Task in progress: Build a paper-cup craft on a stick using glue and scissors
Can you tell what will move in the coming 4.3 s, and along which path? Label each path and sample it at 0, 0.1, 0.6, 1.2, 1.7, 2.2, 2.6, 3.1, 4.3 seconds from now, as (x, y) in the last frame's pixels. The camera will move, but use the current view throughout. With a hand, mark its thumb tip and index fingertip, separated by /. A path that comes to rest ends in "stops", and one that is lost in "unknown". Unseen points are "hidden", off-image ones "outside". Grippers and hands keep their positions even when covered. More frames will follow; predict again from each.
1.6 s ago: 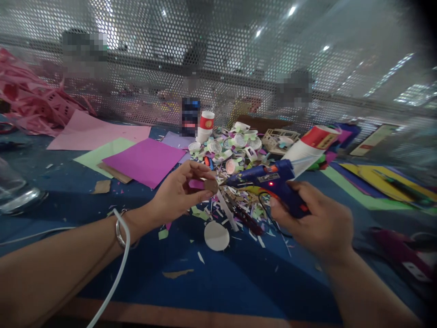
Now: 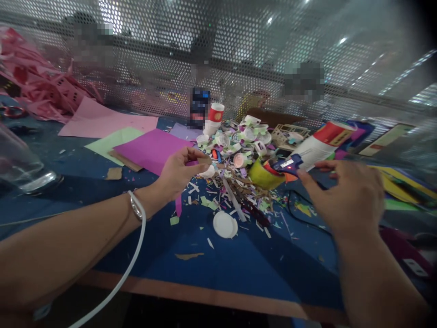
brown cardboard disc with purple tab: (204, 161) (203, 159) (196, 154) (193, 151) (198, 157) (211, 173) (212, 178) (213, 178) (211, 175)
purple paper strip: (179, 205) (179, 205) (179, 205) (178, 200) (197, 190) (219, 179) (221, 180) (221, 182) (220, 175)
left hand: (210, 166)/(203, 157) (208, 164)/(201, 155) (201, 159)/(195, 150) (199, 157)/(193, 148) (201, 163)/(198, 152) (212, 180)/(211, 170) (219, 184)/(215, 176) (221, 182)/(214, 174) (215, 175)/(208, 169)
right hand: (299, 172)/(312, 169) (285, 174)/(290, 175) (177, 211)/(180, 198) (183, 204)/(180, 194) (186, 206)/(180, 206) (222, 178)/(224, 178) (221, 178)/(226, 178) (220, 181)/(223, 180) (225, 177)/(223, 174)

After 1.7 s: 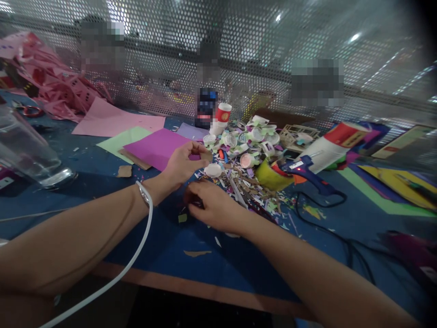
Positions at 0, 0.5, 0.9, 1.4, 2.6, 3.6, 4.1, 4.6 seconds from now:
brown cardboard disc with purple tab: (206, 157) (219, 173) (221, 177) (222, 177) (219, 175) (224, 172) (227, 186) (230, 185)
purple paper strip: (206, 189) (229, 178) (231, 179) (231, 181) (230, 175) (229, 185) (232, 176) (233, 173)
left hand: (209, 163)/(206, 151) (221, 180)/(220, 170) (228, 184)/(224, 175) (230, 181)/(222, 174) (224, 175)/(217, 169) (230, 175)/(222, 179) (238, 194)/(232, 198) (242, 186)/(235, 193)
right hand: (194, 204)/(189, 204) (230, 178)/(233, 178) (230, 178)/(234, 178) (229, 181)/(232, 180) (234, 177)/(231, 174) (231, 173)/(231, 173) (228, 176)/(230, 179) (229, 172)/(232, 178)

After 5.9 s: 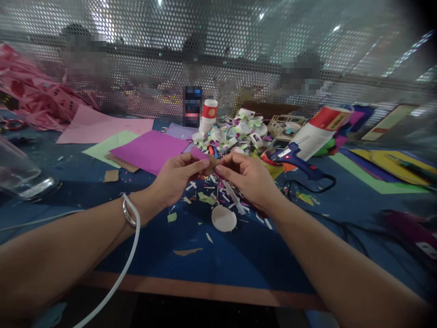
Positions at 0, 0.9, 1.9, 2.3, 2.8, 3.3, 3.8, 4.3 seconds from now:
brown cardboard disc with purple tab: (213, 163) (230, 162) (227, 164) (226, 166) (221, 172) (221, 174) (222, 172) (217, 174)
purple paper strip: (221, 178) (239, 175) (237, 177) (236, 179) (231, 183) hidden hidden hidden
white paper cup bottom: (224, 219) (224, 219) (223, 202) (215, 180) (214, 175) (218, 170) (221, 176) (215, 178)
left hand: (211, 160)/(209, 163) (240, 235)/(224, 206) (230, 213)/(224, 191) (213, 179)/(211, 170) (214, 171)/(211, 169) (218, 174)/(219, 164) (221, 175)/(223, 170) (219, 174)/(218, 171)
right hand: (214, 167)/(218, 171) (233, 167)/(235, 171) (232, 170)/(235, 173) (230, 172)/(233, 176) (227, 177)/(230, 182) (225, 178)/(230, 183) (227, 178)/(234, 176) (223, 179)/(228, 177)

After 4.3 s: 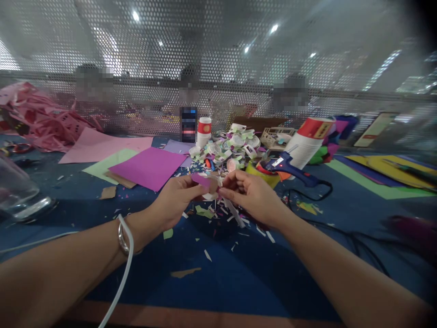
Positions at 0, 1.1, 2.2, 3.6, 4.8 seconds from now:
brown cardboard disc with purple tab: (212, 186) (207, 177) (184, 162) (192, 166) hidden
white paper cup bottom: (210, 190) (205, 176) (184, 163) (191, 169) hidden
white paper cup bottom: hidden hidden (201, 182) (208, 200) (216, 191)
left hand: (214, 186)/(213, 182) (209, 177)/(209, 176) (190, 160)/(188, 162) (202, 174)/(191, 159) (221, 207)/(209, 185)
right hand: (218, 190)/(223, 188) (212, 182)/(215, 183) (211, 186)/(209, 189) (203, 209)/(206, 193) (212, 197)/(211, 181)

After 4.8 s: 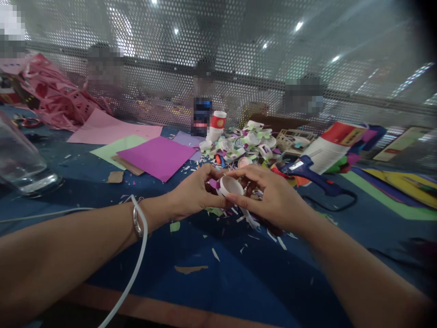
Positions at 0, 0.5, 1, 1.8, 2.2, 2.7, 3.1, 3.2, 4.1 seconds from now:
white paper cup bottom: hidden hidden (224, 187) (221, 184) (224, 184) (223, 178) (222, 176) stops
white paper cup bottom: (231, 189) (230, 189) (232, 189) (227, 186) (229, 186) (226, 179) (225, 179) (224, 178) (223, 176)
left hand: (235, 206)/(223, 181) (236, 208)/(223, 183) (232, 195)/(230, 184) (231, 171)/(230, 180) (230, 170)/(234, 182) (224, 168)/(232, 174) (223, 181)/(227, 167) (222, 181)/(226, 166) (229, 181)/(227, 170)
right hand: (227, 194)/(225, 177) (226, 196)/(225, 179) (224, 198)/(227, 184) (229, 185)/(230, 182) (230, 184)/(233, 186) (232, 183)/(231, 185) (236, 182)/(230, 178) (239, 180)/(234, 171) (242, 177)/(237, 173)

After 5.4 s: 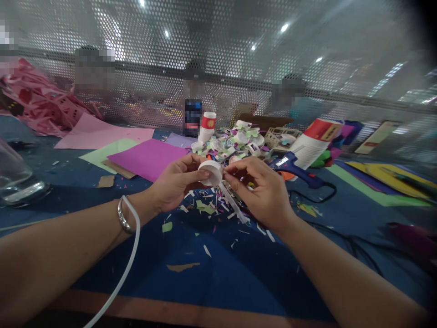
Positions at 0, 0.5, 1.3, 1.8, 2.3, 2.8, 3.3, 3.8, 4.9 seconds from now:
white paper cup bottom: (210, 170) (210, 170) (209, 175) (211, 176) (211, 177) (210, 177) (215, 179) (208, 168) (212, 172)
left hand: (213, 172)/(208, 166) (215, 174)/(205, 169) (218, 177)/(208, 171) (219, 177)/(209, 173) (220, 181)/(206, 176) (222, 183)/(210, 172) (224, 197)/(220, 169) (218, 174)/(216, 159) (219, 179)/(219, 157)

